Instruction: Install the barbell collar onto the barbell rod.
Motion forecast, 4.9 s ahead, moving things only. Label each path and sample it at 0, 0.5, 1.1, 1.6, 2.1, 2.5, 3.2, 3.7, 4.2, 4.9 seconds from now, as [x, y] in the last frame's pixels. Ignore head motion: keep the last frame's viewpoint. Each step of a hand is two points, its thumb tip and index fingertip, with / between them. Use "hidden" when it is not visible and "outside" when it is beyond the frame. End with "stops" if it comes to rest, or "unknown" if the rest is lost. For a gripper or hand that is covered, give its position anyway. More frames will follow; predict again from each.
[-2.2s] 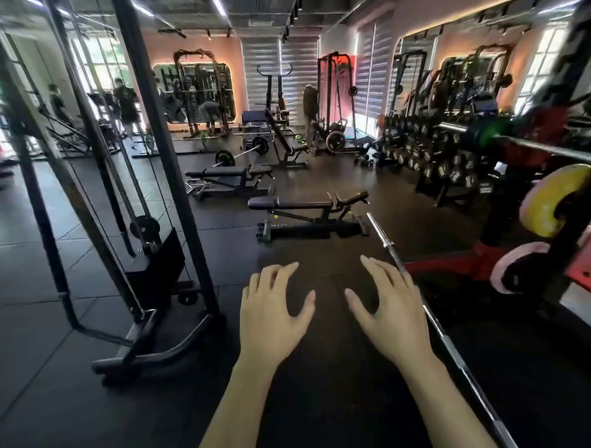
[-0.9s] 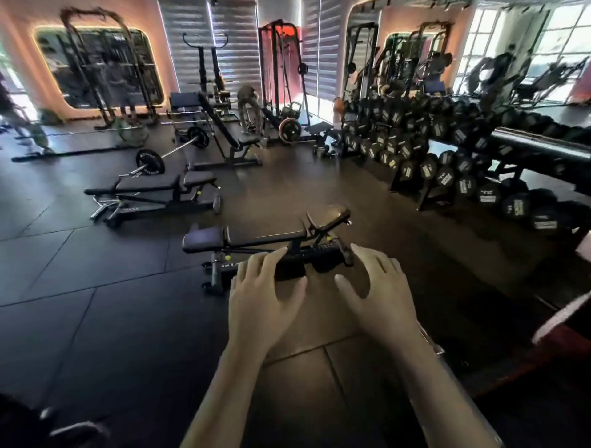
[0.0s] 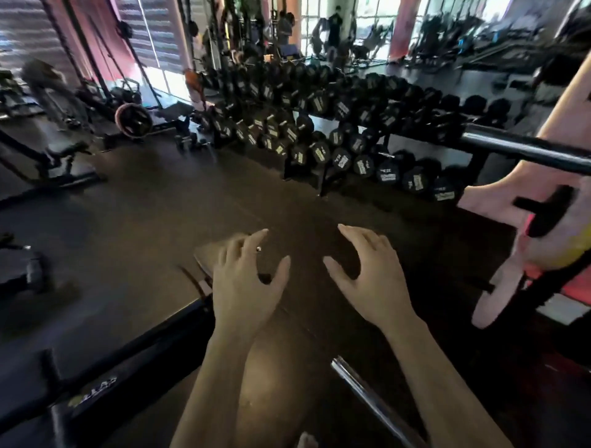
black barbell collar: hidden hidden outside outside outside outside outside outside outside [526, 91]
left hand: [285, 257]/[265, 232] [271, 163]/[259, 151] [320, 118]/[317, 108] [398, 107]/[400, 99] [461, 98]/[470, 96] [513, 109]/[523, 108] outside outside outside [519, 102]/[531, 91]
right hand: [328, 257]/[341, 226] [285, 159]/[295, 144] [334, 119]/[347, 111] [414, 107]/[428, 101] [477, 95]/[493, 94] [527, 106]/[546, 106] outside outside outside [509, 102]/[528, 76]

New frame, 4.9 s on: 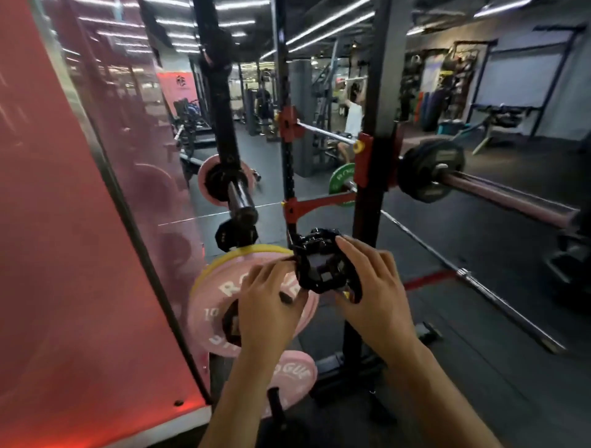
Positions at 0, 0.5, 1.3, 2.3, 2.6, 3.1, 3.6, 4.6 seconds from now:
black barbell collar: [323, 261] [580, 309] outside [560, 218] [565, 218] [510, 196] [453, 175] [453, 170]
left hand: [304, 288]/[296, 265] [535, 328]/[528, 294] [569, 239]/[562, 218] [556, 242]/[539, 210] [563, 240]/[556, 200] [522, 217]/[498, 191] [456, 192]/[439, 177] [452, 178]/[454, 151]
right hand: [332, 293]/[341, 239] [573, 347]/outside [589, 247]/outside [563, 241]/outside [568, 238]/[586, 200] [525, 216]/[525, 184] [472, 186]/[466, 167] [459, 184]/[457, 164]

